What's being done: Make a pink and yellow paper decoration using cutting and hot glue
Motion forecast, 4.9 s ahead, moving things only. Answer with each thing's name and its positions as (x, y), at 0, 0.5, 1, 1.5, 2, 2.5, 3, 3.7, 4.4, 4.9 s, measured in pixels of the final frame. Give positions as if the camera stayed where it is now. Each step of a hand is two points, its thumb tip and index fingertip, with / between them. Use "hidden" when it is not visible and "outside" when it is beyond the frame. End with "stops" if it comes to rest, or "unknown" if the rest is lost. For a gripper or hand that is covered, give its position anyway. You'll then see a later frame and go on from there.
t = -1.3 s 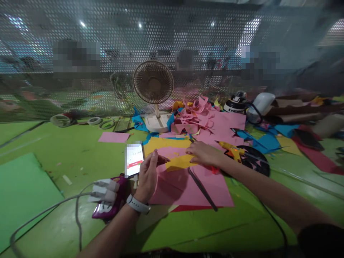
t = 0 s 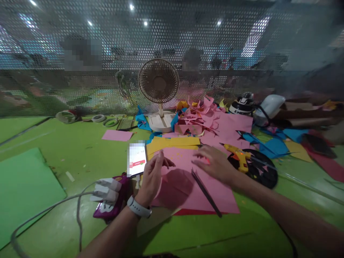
pink paper sheet: (184, 179) (183, 177) (185, 177) (185, 175) (186, 164) (189, 153) (193, 157) (188, 179) (193, 188) (187, 182)
black tweezers: (206, 192) (205, 178) (206, 156) (209, 160) stops
left hand: (163, 154)/(169, 167) (192, 196)/(193, 171) (192, 200)/(192, 173) (189, 191)/(186, 165) (170, 172)/(182, 168) (172, 165)/(178, 160) (176, 172)/(182, 170) (185, 214)/(186, 201) (183, 182)/(182, 160) (200, 216)/(203, 199)
right hand: (195, 161)/(194, 157) (209, 182)/(204, 179) (199, 181)/(198, 172) (197, 201)/(195, 185) (209, 176)/(199, 172) (220, 169)/(208, 161) (223, 175)/(215, 167) (216, 195)/(211, 199) (218, 196)/(217, 210) (218, 189)/(205, 194)

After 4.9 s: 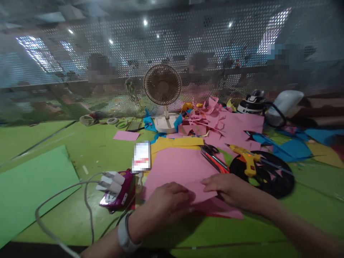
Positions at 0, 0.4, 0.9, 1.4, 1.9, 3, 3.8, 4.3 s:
pink paper sheet: (180, 177) (179, 178) (179, 175) (179, 171) (178, 172) (178, 171) (179, 168) (180, 169)
left hand: (194, 214)/(199, 198) (184, 196)/(188, 188) (183, 211)/(191, 188) (183, 212)/(186, 182) (175, 199)/(182, 187) (189, 213)/(192, 182) (185, 211)/(192, 183) (186, 212)/(191, 183)
right hand: (217, 189)/(203, 193) (207, 184)/(199, 164) (196, 223)/(188, 186) (194, 216)/(186, 182) (198, 196)/(184, 180) (194, 193)/(186, 174) (201, 203)/(192, 174) (200, 203)/(191, 174)

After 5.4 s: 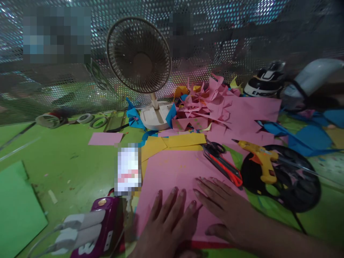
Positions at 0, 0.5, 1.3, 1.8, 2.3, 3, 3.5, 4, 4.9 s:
pink paper sheet: (180, 186) (180, 182) (181, 183) (181, 184) (180, 183) (178, 189) (177, 194) stops
left hand: (198, 257)/(198, 207) (195, 249)/(199, 207) (197, 253)/(199, 207) outside/(200, 208) outside/(201, 210) outside/(199, 213) outside/(190, 229) outside/(176, 244) unknown

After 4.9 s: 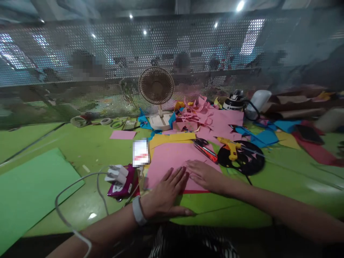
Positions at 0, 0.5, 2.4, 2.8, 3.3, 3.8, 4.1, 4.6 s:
pink paper sheet: (175, 165) (173, 165) (176, 162) (177, 163) (177, 162) (182, 163) (175, 154) (183, 170)
right hand: (191, 178)/(185, 169) (190, 175)/(192, 171) (203, 171)/(197, 171) (198, 171)/(194, 169) (193, 176)/(186, 174) (206, 156)/(201, 155) (197, 166)/(196, 148) (206, 163)/(204, 158)

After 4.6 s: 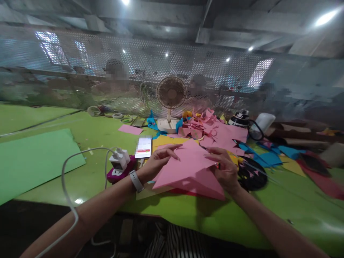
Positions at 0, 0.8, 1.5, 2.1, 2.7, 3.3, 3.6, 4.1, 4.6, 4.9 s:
pink paper sheet: (185, 163) (185, 168) (183, 166) (180, 163) (179, 161) (179, 160) (180, 159) (189, 152) (187, 156) (189, 160)
left hand: (176, 157)/(178, 162) (176, 163)/(177, 158) (177, 161)/(180, 154) (174, 174)/(186, 176) (179, 180)/(186, 177) (176, 179)/(179, 178) (173, 174)/(178, 171) (187, 170)/(190, 146) (176, 151)/(189, 143) (186, 151)/(189, 144)
right hand: (208, 162)/(207, 156) (202, 168)/(193, 165) (202, 176)/(188, 171) (199, 174)/(191, 172) (200, 178)/(192, 174) (201, 185)/(194, 180) (199, 180)/(194, 180) (206, 156)/(206, 152) (198, 165)/(196, 161) (194, 169)/(197, 172)

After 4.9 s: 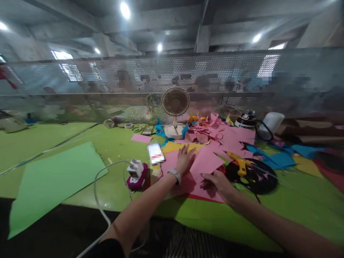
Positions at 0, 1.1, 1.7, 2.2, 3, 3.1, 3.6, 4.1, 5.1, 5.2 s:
pink paper sheet: (196, 166) (196, 179) (189, 168) (190, 166) stops
left hand: (193, 157)/(195, 149) (195, 174)/(205, 166) (194, 195)/(201, 177) (190, 175)/(189, 179) (186, 168)/(178, 171) (185, 168)/(178, 171) (185, 166)/(179, 167) (195, 179)/(200, 168) (200, 197)/(205, 177) (200, 197)/(204, 177)
right hand: (200, 176)/(204, 178) (213, 185)/(203, 180) (212, 182)/(201, 174) (207, 184)/(206, 180) (205, 170)/(210, 174) (205, 170)/(209, 173) (205, 169)/(209, 172) (205, 169)/(209, 171) (208, 168)/(210, 168) (209, 166)/(210, 162)

